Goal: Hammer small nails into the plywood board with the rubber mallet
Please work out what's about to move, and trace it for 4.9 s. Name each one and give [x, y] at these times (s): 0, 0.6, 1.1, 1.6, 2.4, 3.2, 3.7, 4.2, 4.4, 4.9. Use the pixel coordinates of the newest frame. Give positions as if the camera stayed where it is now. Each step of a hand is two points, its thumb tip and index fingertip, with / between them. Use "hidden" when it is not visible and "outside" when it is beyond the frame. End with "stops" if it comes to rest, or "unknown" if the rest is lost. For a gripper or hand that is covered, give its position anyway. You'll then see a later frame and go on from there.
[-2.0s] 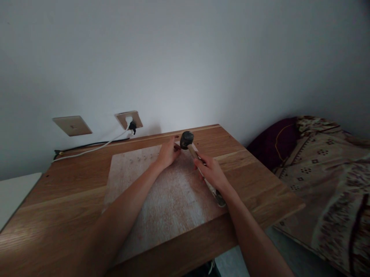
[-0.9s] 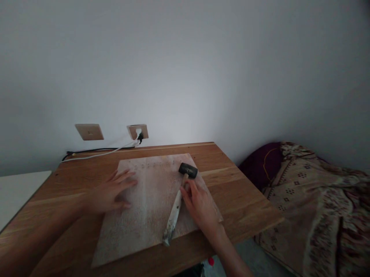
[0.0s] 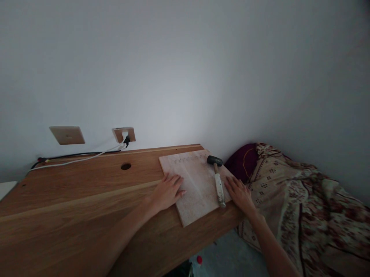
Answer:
plywood board: [195, 182] [146, 208] [144, 209] [142, 209] [142, 209] [142, 209] [142, 209] [142, 209] [142, 209] [146, 205]
bunch of small nails: [186, 159] [186, 159] [186, 159] [186, 159] [140, 172] [137, 171] [129, 173] [138, 182] [139, 187] [143, 199]
left hand: [186, 191]/[185, 180] [125, 185]/[125, 181] [121, 173]/[124, 174] [130, 170]/[126, 173] [133, 175]/[135, 177] [133, 169]/[131, 173] [133, 163]/[133, 167] [148, 172]/[146, 180] [152, 181]/[151, 186] [130, 181]/[142, 161]
right hand: [228, 185]/[227, 178] [193, 200]/[194, 198] [167, 165]/[167, 166] [161, 167]/[159, 170] [147, 170]/[145, 172] [142, 172]/[140, 176] [131, 168]/[121, 172] [134, 172]/[130, 169] [151, 172]/[146, 171] [184, 210]/[183, 194]

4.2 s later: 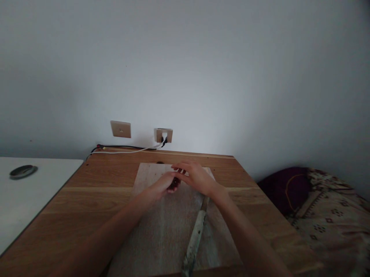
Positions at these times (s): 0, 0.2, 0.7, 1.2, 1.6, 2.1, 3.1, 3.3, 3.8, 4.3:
rubber mallet with black head and white handle: [201, 219] [201, 219] [201, 219] [201, 219] [201, 219] [201, 219] [185, 198] [161, 188] [143, 185] [155, 171]
plywood board: [175, 212] [175, 212] [174, 208] [156, 203] [118, 196] [131, 195] [173, 206] stops
bunch of small nails: [173, 184] [174, 188] [178, 201] stops
left hand: [184, 176]/[181, 183] [190, 187]/[186, 192] [174, 183]/[185, 164] [137, 243]/[142, 213] [78, 224]/[83, 201] [109, 226]/[110, 199] [187, 211]/[186, 208] [165, 190]/[165, 195] [151, 184]/[154, 191] [156, 180]/[152, 182]
right hand: [174, 174]/[170, 170] [192, 178]/[186, 175] [218, 228]/[216, 208] [190, 231]/[190, 209] [147, 228]/[152, 204] [159, 231]/[160, 206] [213, 211]/[207, 199] [200, 202]/[195, 192] [177, 184]/[173, 184] [194, 170]/[190, 170]

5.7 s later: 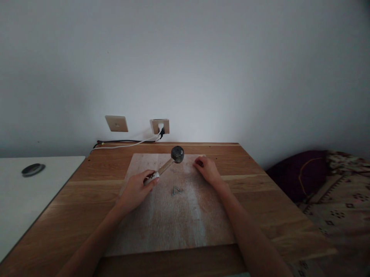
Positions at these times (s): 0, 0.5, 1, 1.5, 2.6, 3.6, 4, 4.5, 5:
rubber mallet with black head and white handle: [159, 172] [176, 168] [178, 167] [167, 156] [162, 161] [160, 160] [162, 161] [163, 163] [167, 164]
left hand: [159, 178]/[158, 177] [175, 173]/[174, 175] [177, 172]/[176, 176] [165, 161]/[164, 166] [157, 167]/[157, 161] [155, 165]/[156, 160] [157, 167]/[157, 161] [158, 168]/[159, 163] [162, 169]/[162, 164]
right hand: [195, 164]/[194, 165] [195, 164]/[194, 164] [193, 166]/[195, 161] [190, 185]/[188, 181] [206, 211]/[205, 205] [188, 162]/[186, 162] [189, 164]/[187, 163] [187, 163]/[187, 163] [191, 167]/[193, 158]

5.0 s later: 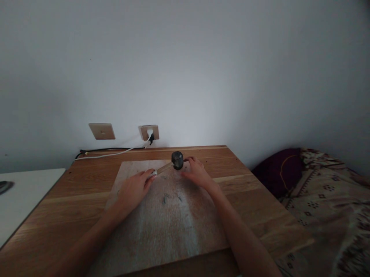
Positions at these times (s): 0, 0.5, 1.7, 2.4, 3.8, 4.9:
rubber mallet with black head and white handle: [158, 172] [153, 166] [148, 170] [143, 167] [142, 174] [126, 170]
left hand: [152, 177]/[153, 172] [148, 171]/[148, 167] [141, 175]/[143, 171] [138, 173]/[140, 169] [135, 178]/[138, 173] [120, 175]/[123, 172]
right hand: [182, 172]/[184, 163] [177, 189]/[172, 189] [169, 171]/[171, 165] [166, 179]/[165, 179] [172, 175]/[171, 168] [160, 171]/[157, 173]

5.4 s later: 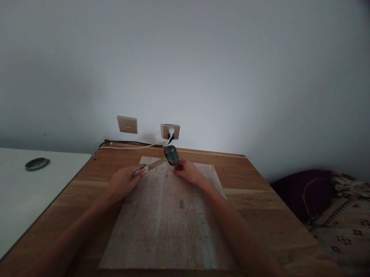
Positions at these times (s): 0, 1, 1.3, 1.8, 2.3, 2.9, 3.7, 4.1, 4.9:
rubber mallet with black head and white handle: [150, 167] [148, 167] [148, 167] [142, 162] [145, 166] [147, 169] [142, 166] [137, 162] [134, 167]
left hand: [144, 170]/[146, 167] [142, 171]/[144, 167] [142, 170]/[144, 166] [137, 167]/[138, 163] [140, 170]/[141, 165] [140, 173]/[142, 168] [136, 170]/[138, 166] [133, 166]/[134, 162] [129, 172]/[132, 167]
right hand: [175, 171]/[174, 171] [188, 203]/[179, 205] [184, 203]/[179, 205] [170, 168]/[166, 167] [169, 170]/[167, 170] [166, 172]/[172, 163] [172, 184]/[164, 184] [165, 168]/[161, 169] [162, 169]/[163, 169]

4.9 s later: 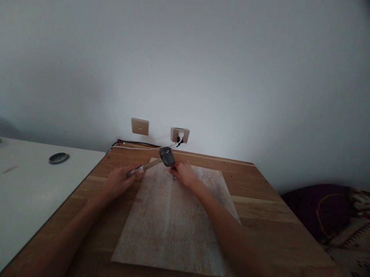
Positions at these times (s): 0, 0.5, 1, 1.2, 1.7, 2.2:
rubber mallet with black head and white handle: [145, 167] [148, 170] [143, 164] [139, 162] [139, 163] [141, 167]
right hand: [170, 171]/[171, 171] [180, 174]/[178, 168] [173, 171]/[170, 170] [169, 169]/[167, 169] [167, 170]/[164, 170] [166, 172]/[169, 166]

